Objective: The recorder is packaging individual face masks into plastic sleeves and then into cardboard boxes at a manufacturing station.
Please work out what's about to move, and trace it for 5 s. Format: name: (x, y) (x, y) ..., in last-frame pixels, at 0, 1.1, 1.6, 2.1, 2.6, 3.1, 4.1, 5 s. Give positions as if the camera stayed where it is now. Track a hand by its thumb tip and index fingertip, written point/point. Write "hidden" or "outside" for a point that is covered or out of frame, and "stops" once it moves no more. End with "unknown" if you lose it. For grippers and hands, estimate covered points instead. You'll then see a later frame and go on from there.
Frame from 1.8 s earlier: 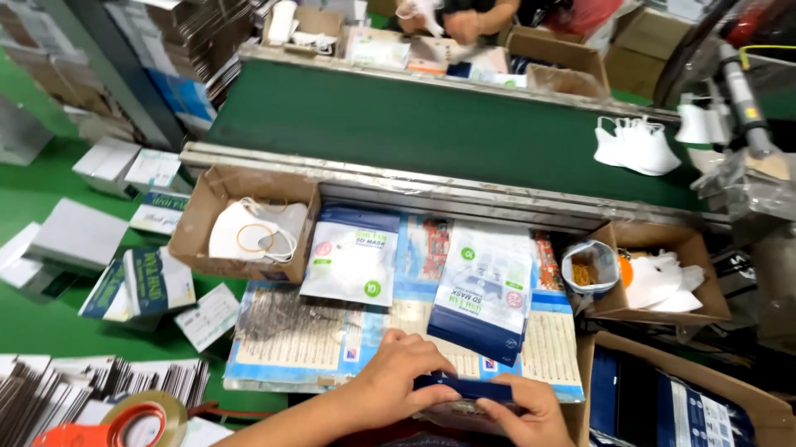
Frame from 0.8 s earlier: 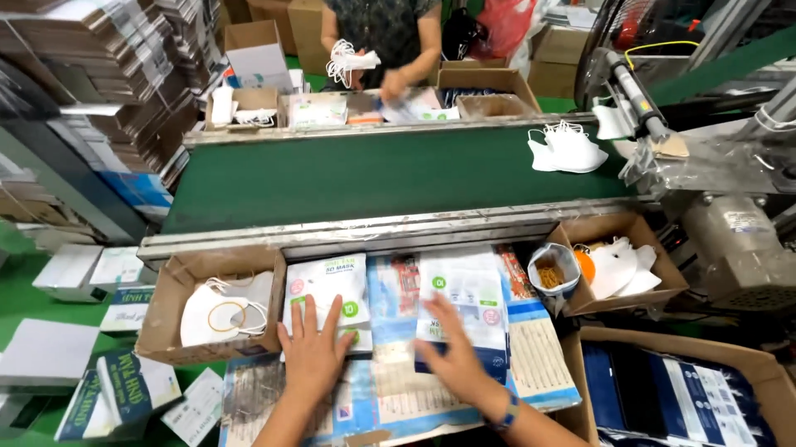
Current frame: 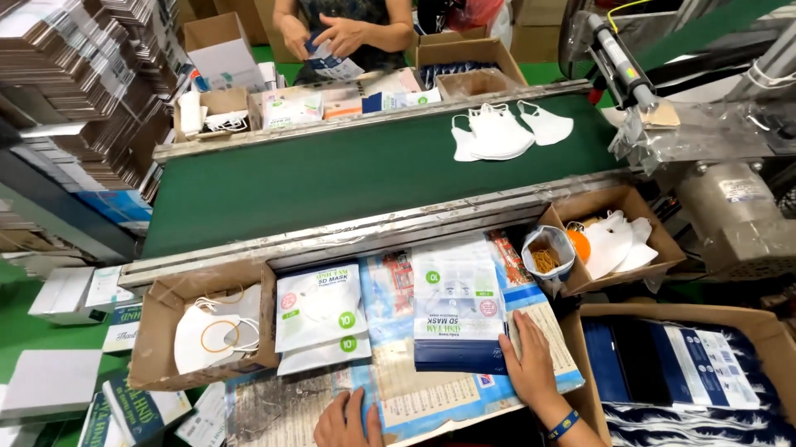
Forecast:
right hand: (504, 339)/(519, 313) (498, 167)/(518, 147) (401, 107)/(435, 28) (505, 344)/(522, 313) (499, 342)/(517, 312) (504, 337)/(521, 309) (503, 341)/(525, 311) (528, 324)/(541, 296)

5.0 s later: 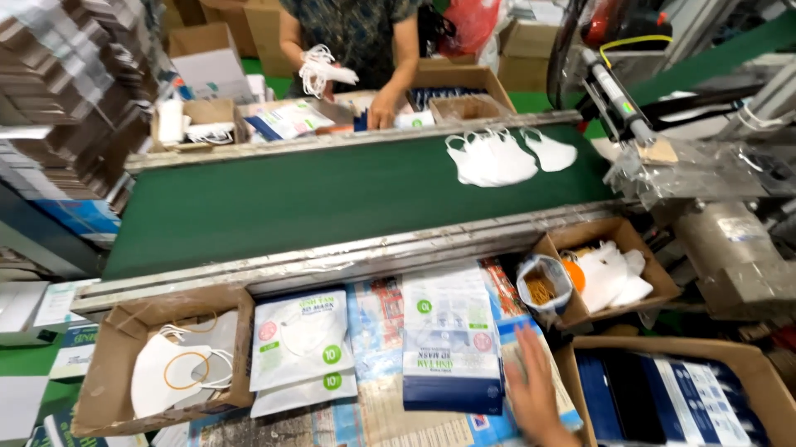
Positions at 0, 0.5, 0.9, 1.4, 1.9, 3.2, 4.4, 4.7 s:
bunch of white face masks: (494, 160) (473, 167) (394, 186) (415, 225) (400, 417) outside (387, 359) hidden
white and navy mask pouch: (450, 348) (450, 348) (450, 348) (450, 348) (450, 348) (443, 333) (442, 329) outside
left hand: (332, 436)/(333, 428) (332, 427)/(322, 436) (377, 194)/(347, 200) (409, 253)/(371, 195) (388, 422)/(374, 383) (462, 441)/(442, 417) (408, 361)/(411, 349) outside/(469, 424)
right hand: (511, 357)/(524, 328) (486, 173)/(499, 170) (416, 195)/(422, 188) (453, 224)/(439, 210) (402, 408)/(396, 380) (447, 362)/(446, 351) (417, 394)/(409, 351) outside

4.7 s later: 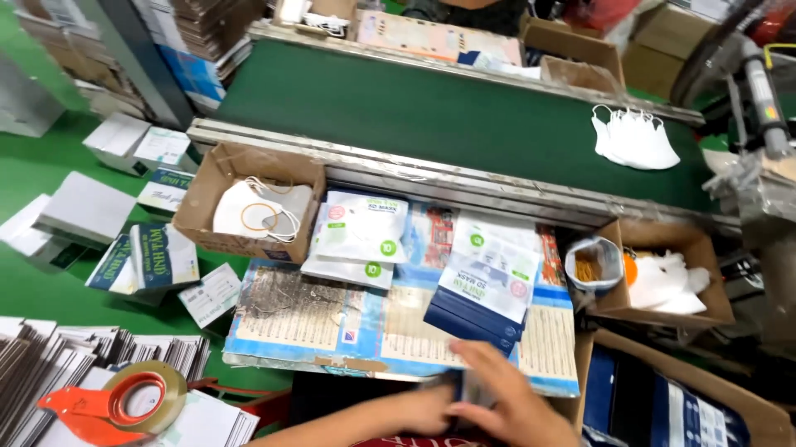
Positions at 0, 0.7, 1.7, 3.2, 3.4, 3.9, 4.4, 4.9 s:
white and navy mask pouch: (470, 397) (483, 376) (370, 222) (355, 221) stops
bunch of white face masks: (634, 140) (634, 140) (634, 140) (517, 135) (486, 220) (416, 366) (403, 378) (462, 399)
left hand: (463, 392)/(476, 373) (475, 357)/(473, 320) (391, 241)/(390, 207) (502, 148)/(503, 85) (465, 247)/(447, 160) (410, 357)/(411, 318) (398, 381)/(413, 360) (466, 387)/(469, 365)
right hand: (447, 409)/(430, 381) (494, 362)/(491, 350) (519, 173)/(542, 149) (533, 152)/(531, 139) (527, 241)/(492, 224) (419, 374)/(418, 345) (484, 335)/(482, 320) (502, 298)/(507, 293)

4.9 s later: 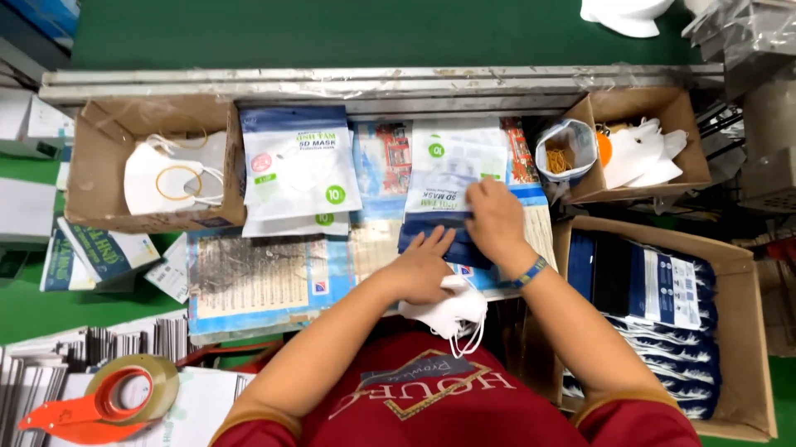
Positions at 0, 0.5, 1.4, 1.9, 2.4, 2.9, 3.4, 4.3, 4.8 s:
stack of filled mask pouches: (298, 209) (298, 209) (298, 209) (298, 209) (298, 209) (298, 209) (298, 209) (346, 220) (297, 276)
bunch of white face masks: (448, 310) (436, 226) (431, 243) hidden hidden hidden hidden hidden hidden
white and navy mask pouch: (453, 196) (459, 180) (441, 247) (443, 292) (435, 293) (426, 301) (377, 236) hidden hidden
left hand: (451, 299)/(451, 277) (421, 230)/(434, 206) (425, 283)/(434, 260) (431, 317)/(440, 299) (423, 290)/(420, 267) (393, 299)/(381, 284) (327, 201)/(322, 193) (315, 265)/(238, 179) (290, 300)/(263, 245)
right hand: (470, 207)/(474, 201) (474, 199)/(462, 189) (408, 314)/(395, 277) (458, 295)/(445, 287) (453, 272)/(448, 254) (467, 265)/(465, 260) (417, 173)/(417, 164) (358, 241)/(354, 207) (324, 337)/(321, 239)

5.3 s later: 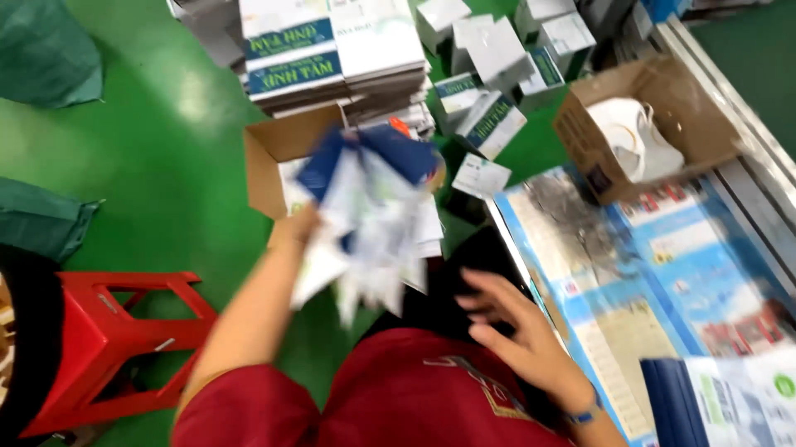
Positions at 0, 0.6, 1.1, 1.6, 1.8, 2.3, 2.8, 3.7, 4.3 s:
stack of filled mask pouches: (367, 221) (314, 168) (309, 166) (303, 167) (307, 171) (313, 186) (315, 181) hidden hidden
left hand: (344, 163)/(355, 145) (308, 162)/(322, 101) (305, 159)/(318, 105) (323, 172)/(317, 129) (331, 180)/(321, 142) (341, 160)/(332, 156) (329, 171)/(333, 151) outside outside
right hand: (481, 338)/(478, 271) (543, 347)/(537, 325) (537, 341)/(531, 319) (551, 354)/(546, 331) (543, 356)/(539, 334) (538, 357)/(538, 333) (546, 357)/(546, 331) outside outside

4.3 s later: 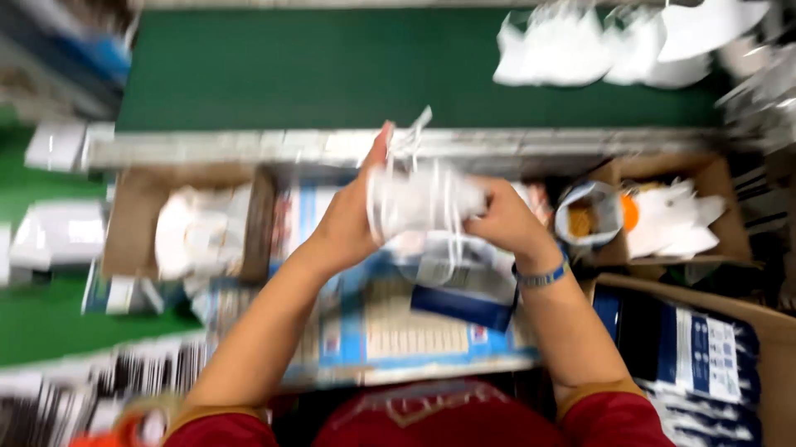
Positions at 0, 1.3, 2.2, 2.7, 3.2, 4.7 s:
bunch of white face masks: (423, 205) (330, 400) (445, 338) (409, 318) hidden hidden
white and navy mask pouch: (466, 279) (471, 256) (475, 256) (480, 290) (453, 411) (324, 248)
left hand: (413, 223)/(372, 129) (347, 363)/(354, 337) (426, 349)/(451, 320) (419, 309)/(417, 299) (447, 407)/(458, 383) outside
right hand: (454, 220)/(445, 190) (461, 318)/(456, 310) (474, 303)/(462, 298) (423, 330)/(426, 296) (420, 433)/(404, 387) (231, 444)/(204, 435)

